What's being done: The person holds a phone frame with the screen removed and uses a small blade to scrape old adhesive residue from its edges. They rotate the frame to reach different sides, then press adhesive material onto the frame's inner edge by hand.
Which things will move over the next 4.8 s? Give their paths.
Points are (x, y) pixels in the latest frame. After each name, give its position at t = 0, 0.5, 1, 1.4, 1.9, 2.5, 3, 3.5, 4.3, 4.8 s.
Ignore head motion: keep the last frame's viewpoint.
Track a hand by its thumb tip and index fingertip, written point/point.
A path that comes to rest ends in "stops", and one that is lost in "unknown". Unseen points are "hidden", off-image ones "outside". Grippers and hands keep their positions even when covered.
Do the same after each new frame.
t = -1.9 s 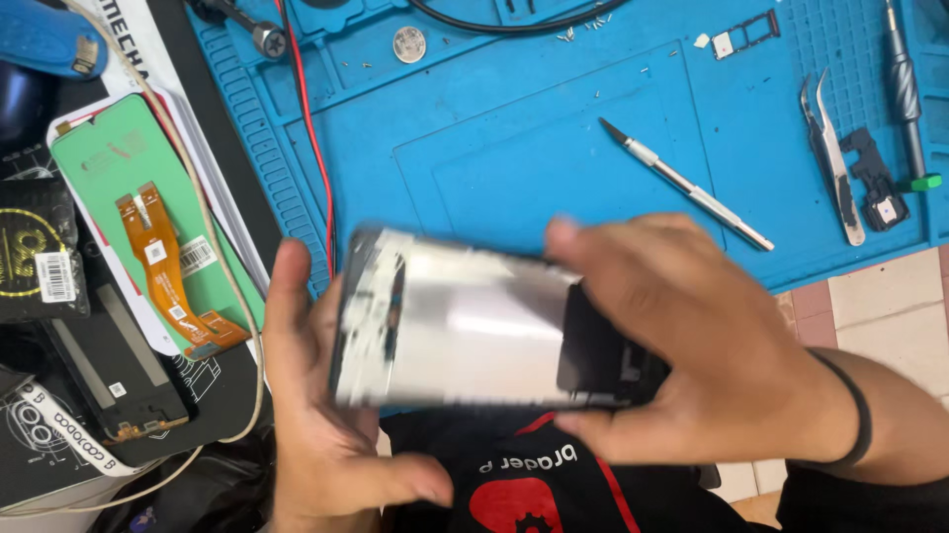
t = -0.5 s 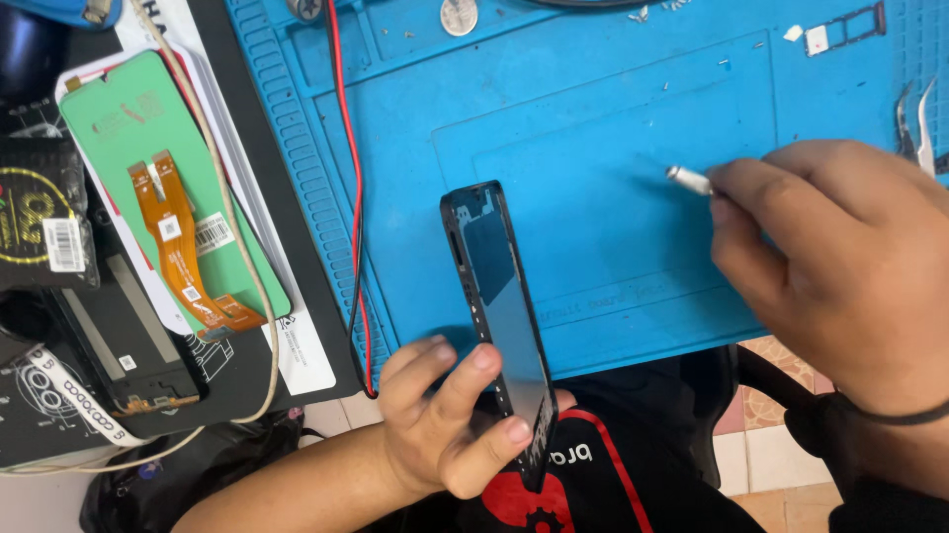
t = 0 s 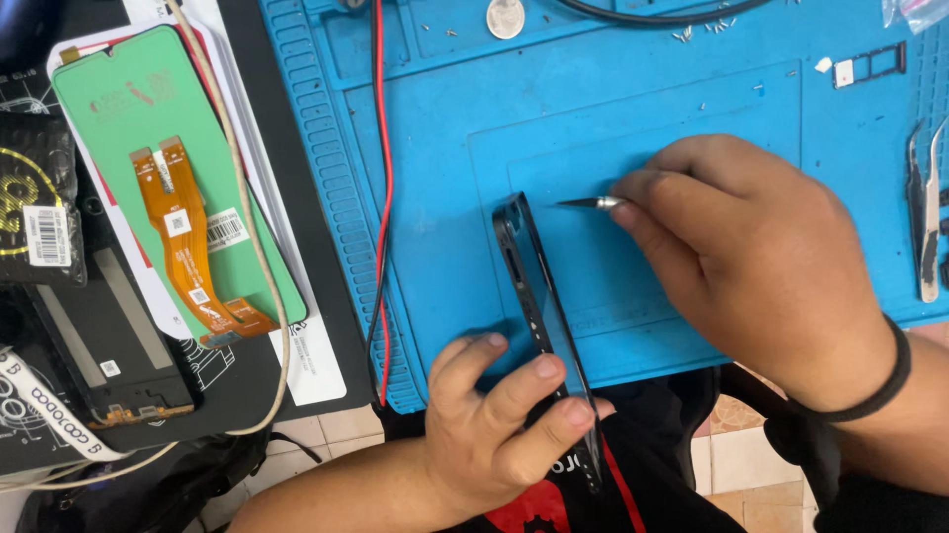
black phone frame with silver plate: (549, 338) (541, 340) (528, 336) (536, 335) (534, 339) (532, 336) (531, 331) (531, 328) (527, 327) (522, 323)
silver craft knife: (682, 203) (667, 199) (660, 194) (670, 219) (660, 249) (685, 298) (700, 334) (702, 329) (698, 328) (712, 374)
left hand: (596, 399)/(584, 405) (597, 390)/(574, 412) (585, 386)/(561, 399) (581, 381)/(569, 398) (585, 383)/(574, 404) (568, 384)/(576, 404) (572, 387)/(575, 406) (588, 380)/(578, 405) (559, 386)/(577, 397) (534, 385)/(578, 394)
right hand: (612, 211)/(623, 192) (560, 192)/(611, 205) (552, 194)/(606, 212) (556, 215)/(600, 232) (559, 217)/(589, 225) (581, 272)/(608, 275) (590, 303)/(614, 304) (597, 300)/(623, 298) (591, 298)/(620, 305) (593, 330)/(620, 340)

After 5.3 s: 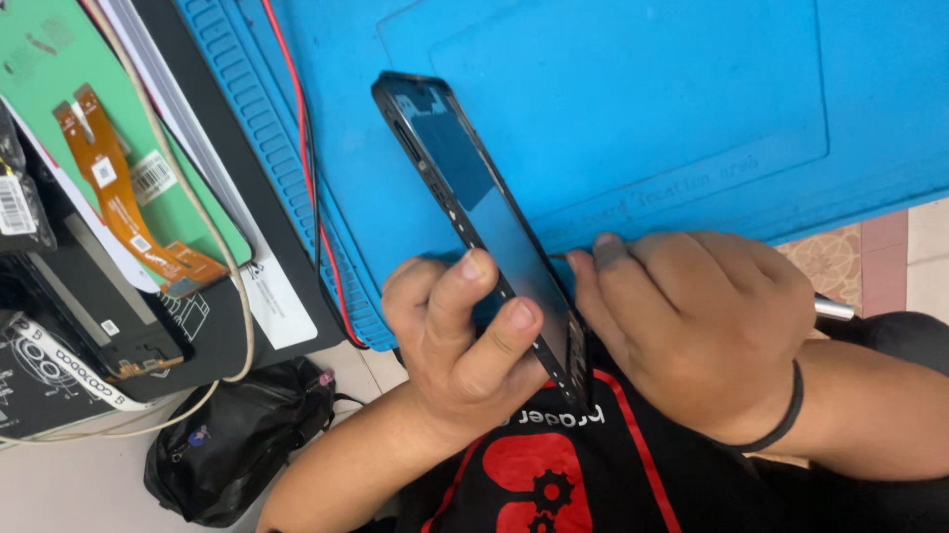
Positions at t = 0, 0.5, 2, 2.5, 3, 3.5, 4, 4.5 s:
black phone frame with silver plate: (482, 240) (477, 229) (501, 251) (497, 258) stops
silver craft knife: (701, 283) (726, 323) (622, 99) (639, 121) (647, 128) (645, 131) (648, 124) (653, 124)
left hand: (547, 298)/(530, 305) (541, 297)/(526, 307) (576, 310)/(528, 320) (575, 317)/(512, 322) (579, 317)/(516, 316) (581, 315)/(516, 315) (581, 318)/(509, 312) (585, 322)/(509, 314)
right hand: (581, 245)/(608, 253) (603, 299)/(628, 299) (496, 90)/(544, 97) (517, 117)/(573, 129) (505, 125)/(571, 143) (527, 129)/(590, 146) (511, 119)/(579, 136) (522, 129)/(587, 142)

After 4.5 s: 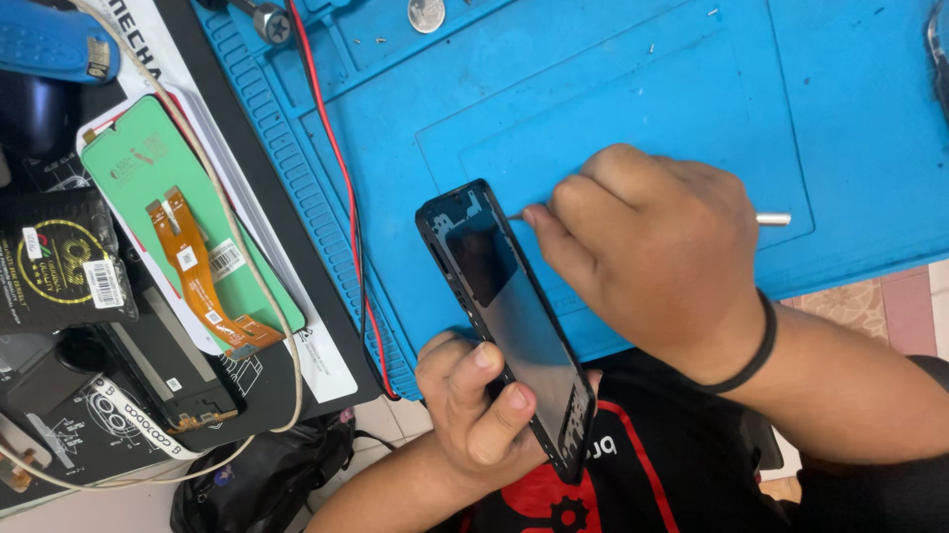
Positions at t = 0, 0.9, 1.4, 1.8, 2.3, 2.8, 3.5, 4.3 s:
silver craft knife: (648, 218) (670, 254) (671, 256) (667, 255) (658, 259) (690, 289) (679, 284) (696, 288)
left hand: (595, 380)/(526, 389) (598, 375)/(531, 390) (597, 378)/(535, 387) (602, 374)/(533, 383) (605, 375)/(546, 386) (604, 380)/(550, 383) (613, 375)/(547, 389) (606, 367)/(549, 389)
right hand: (533, 217)/(591, 231) (560, 250)/(608, 264) (548, 245)/(601, 261) (550, 245)/(609, 264) (551, 238)/(595, 255) (563, 280)/(603, 291) (572, 271)/(618, 289) (589, 278)/(628, 289)

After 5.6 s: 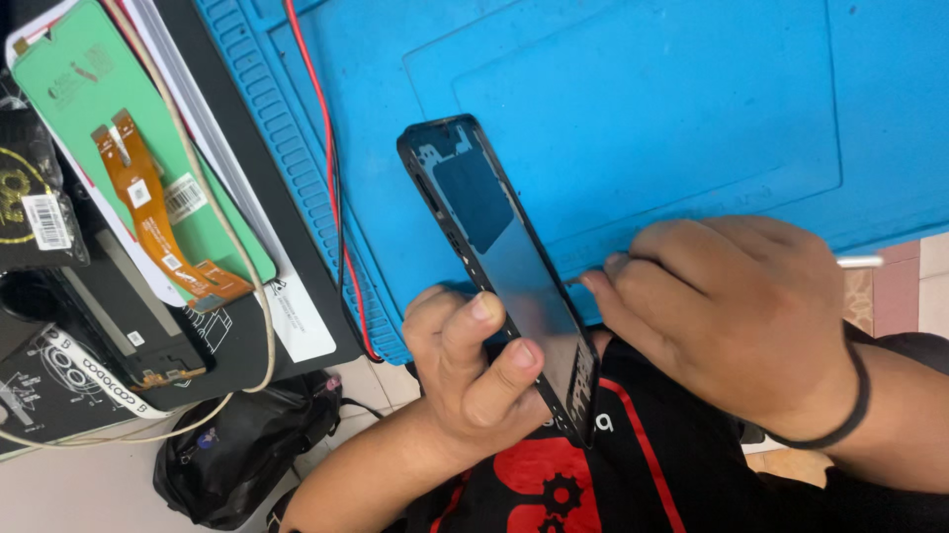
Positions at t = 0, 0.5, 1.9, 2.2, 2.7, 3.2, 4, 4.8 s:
black phone frame with silver plate: (500, 275) (439, 299) (273, 300) (445, 265) (434, 258) (410, 205) (422, 215) (357, 224)
silver craft knife: (722, 271) (746, 119) (740, 64) (740, 64) (740, 64) (697, 55) outside outside
left hand: (603, 333)/(532, 342) (558, 391)/(378, 339) (188, 299)/(249, 212) (338, 234)/(389, 164) (355, 253)/(410, 180) (327, 229)/(436, 151) (316, 247)/(432, 161) (334, 206)/(415, 189)
right hand: (592, 285)/(639, 287) (707, 121)/(675, 72) (547, 358)/(517, 312) (577, 262)/(530, 238) (555, 275)/(522, 211) (711, 98)/(687, 34) outside outside

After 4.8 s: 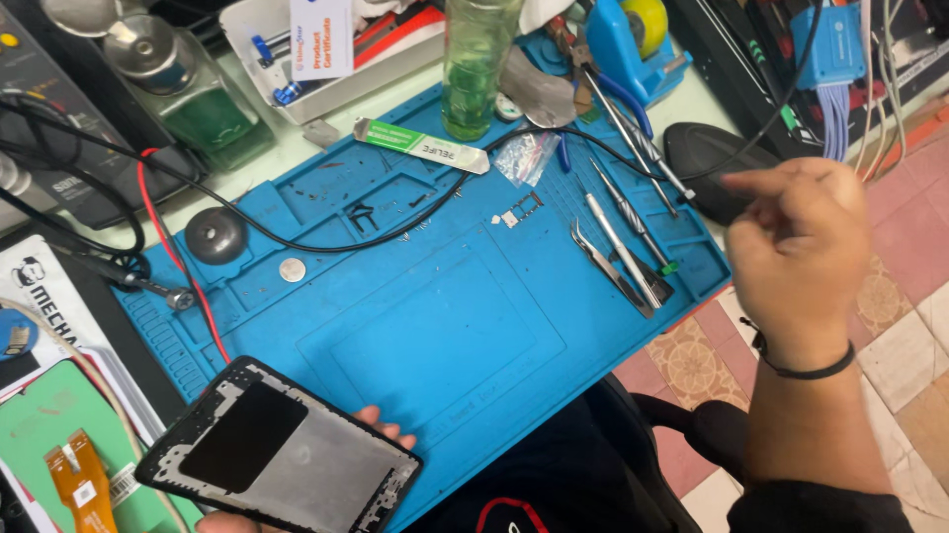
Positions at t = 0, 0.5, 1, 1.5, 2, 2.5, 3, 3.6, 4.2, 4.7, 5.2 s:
black phone frame with silver plate: (285, 456) (246, 461) (263, 415) (264, 433) (346, 419) (385, 423) (420, 447) (375, 459) (298, 474) (181, 491) (159, 494)
small black and green brush: (783, 110) (783, 110) (783, 110) (754, 60) (697, 120) (618, 202) (500, 325) (561, 340) (478, 415) (488, 467) (478, 393)
left hand: (263, 446)/(332, 411) (287, 430)/(346, 411) (287, 395)/(342, 373) (293, 433)/(327, 375) (349, 434)/(372, 375) (377, 445)/(401, 383) (411, 480)/(434, 413) (371, 494)/(401, 430) (298, 522)/(323, 428) (201, 527)/(246, 420) outside/(228, 429)
right hand: (745, 219)/(734, 194) (684, 266)/(684, 249) (630, 287)/(628, 272) (754, 79)/(764, 71) unknown

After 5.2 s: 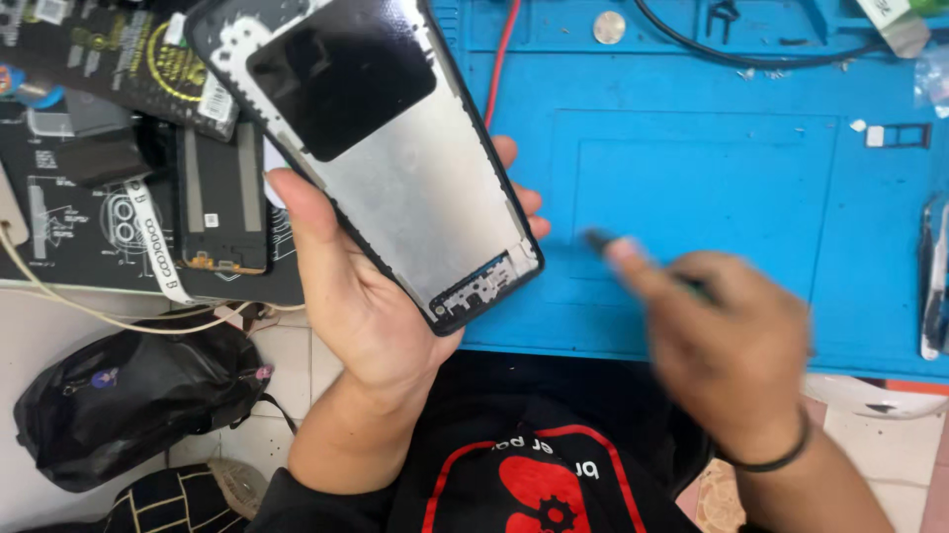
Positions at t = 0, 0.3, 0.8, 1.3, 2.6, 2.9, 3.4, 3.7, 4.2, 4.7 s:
black phone frame with silver plate: (385, 145) (396, 139) (513, 171) (480, 189) (300, 162) (325, 156) (491, 182) (491, 195) (487, 209) (500, 197)
small black and green brush: (697, 289) (688, 285) (539, 240) (520, 314) (583, 331) (598, 315) (753, 352) (743, 365) (731, 369) (693, 356)
left hand: (280, 181)/(465, 135) (288, 182)/(464, 136) (423, 217)/(529, 182) (390, 239)/(519, 172) (208, 232)/(383, 150) (220, 221)/(398, 152) (375, 183)/(562, 169) (370, 181)/(560, 163) (373, 191)/(559, 180) (411, 202)/(552, 175)
right hand: (635, 294)/(598, 258) (624, 278)/(588, 245) (503, 258)/(452, 175) (481, 285)/(426, 198) (547, 339)/(485, 308) (569, 311)/(510, 279) (709, 350)/(708, 309) (703, 369)/(699, 346) (694, 374)/(690, 355) (647, 358)/(654, 310)

